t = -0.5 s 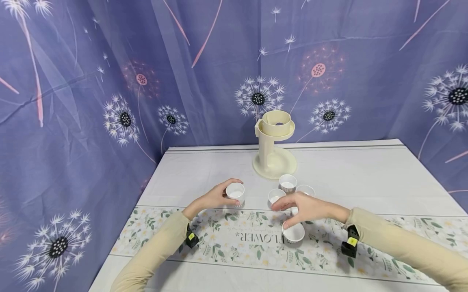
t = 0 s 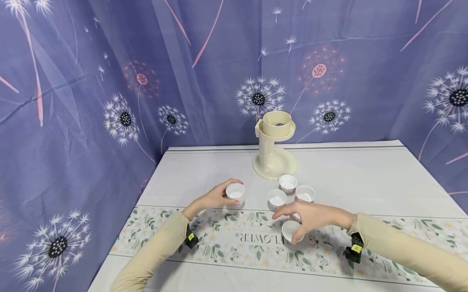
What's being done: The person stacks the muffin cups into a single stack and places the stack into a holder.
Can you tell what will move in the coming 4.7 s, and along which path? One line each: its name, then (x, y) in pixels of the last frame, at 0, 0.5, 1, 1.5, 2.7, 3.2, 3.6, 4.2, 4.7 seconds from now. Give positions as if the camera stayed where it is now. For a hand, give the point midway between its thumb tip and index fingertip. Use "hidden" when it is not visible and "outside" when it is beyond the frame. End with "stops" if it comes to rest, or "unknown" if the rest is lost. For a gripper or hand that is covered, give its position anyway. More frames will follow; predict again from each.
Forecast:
white muffin cup: (292, 233) (292, 233) (293, 232) (286, 225) (274, 211) (269, 206) (266, 203) (260, 199) (255, 194)
right hand: (284, 231) (289, 238) (291, 235) (283, 228) (270, 212) (265, 208) (263, 204) (258, 200) (254, 193)

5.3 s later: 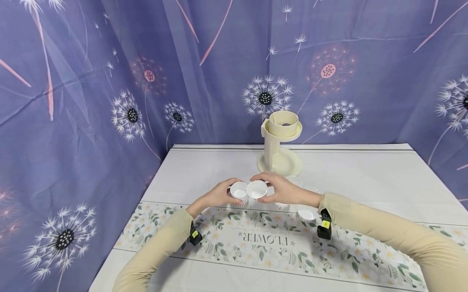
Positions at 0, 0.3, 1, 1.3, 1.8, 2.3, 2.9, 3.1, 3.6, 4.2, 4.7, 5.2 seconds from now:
white muffin cup: (257, 191) (254, 187) (250, 185) (245, 185) (240, 186) (239, 189) stops
right hand: (256, 190) (255, 186) (251, 184) (246, 184) (240, 184) (241, 188) (244, 183) (248, 181) (258, 181) (268, 179) (277, 179) (279, 192)

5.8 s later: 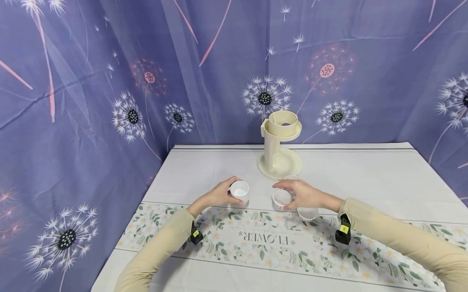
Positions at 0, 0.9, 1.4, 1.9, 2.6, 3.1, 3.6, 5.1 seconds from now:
white muffin cup: (282, 199) (278, 199) (276, 197) (273, 197) (270, 195) (268, 193) (264, 189) (247, 181)
right hand: (280, 198) (279, 199) (276, 197) (273, 196) (269, 195) (268, 192) (264, 187) (247, 179)

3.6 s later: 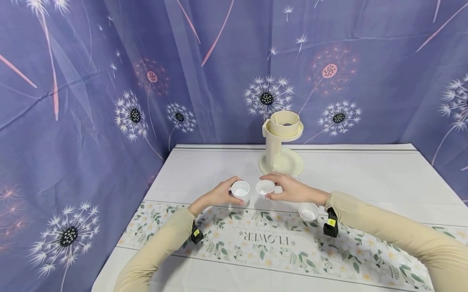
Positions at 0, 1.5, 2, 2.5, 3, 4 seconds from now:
white muffin cup: (265, 189) (248, 181) (241, 184) (240, 188) stops
right hand: (265, 187) (249, 179) (242, 181) (241, 186) (244, 185) (267, 181)

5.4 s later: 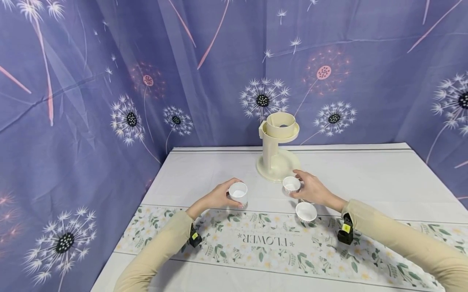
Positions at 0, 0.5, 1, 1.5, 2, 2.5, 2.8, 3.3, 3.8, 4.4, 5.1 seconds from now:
white muffin cup: (291, 185) (291, 185) (289, 185) (286, 185) (283, 184) (279, 185) (277, 183) (273, 184) (269, 184) (265, 186) (259, 184)
right hand: (295, 182) (293, 184) (291, 183) (288, 184) (284, 184) (280, 184) (278, 184) (273, 184) (269, 184) (266, 185) (260, 183)

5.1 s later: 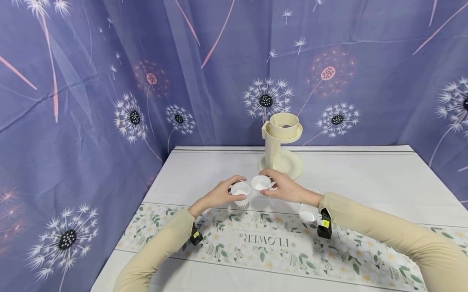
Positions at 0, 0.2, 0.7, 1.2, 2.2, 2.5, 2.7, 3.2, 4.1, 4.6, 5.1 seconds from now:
white muffin cup: (261, 184) (260, 183) (255, 181) (250, 184) (241, 187) (240, 189) stops
right hand: (262, 183) (261, 183) (255, 181) (250, 184) (242, 187) (245, 186) (245, 187) (249, 187) (277, 181) (291, 179) (303, 185)

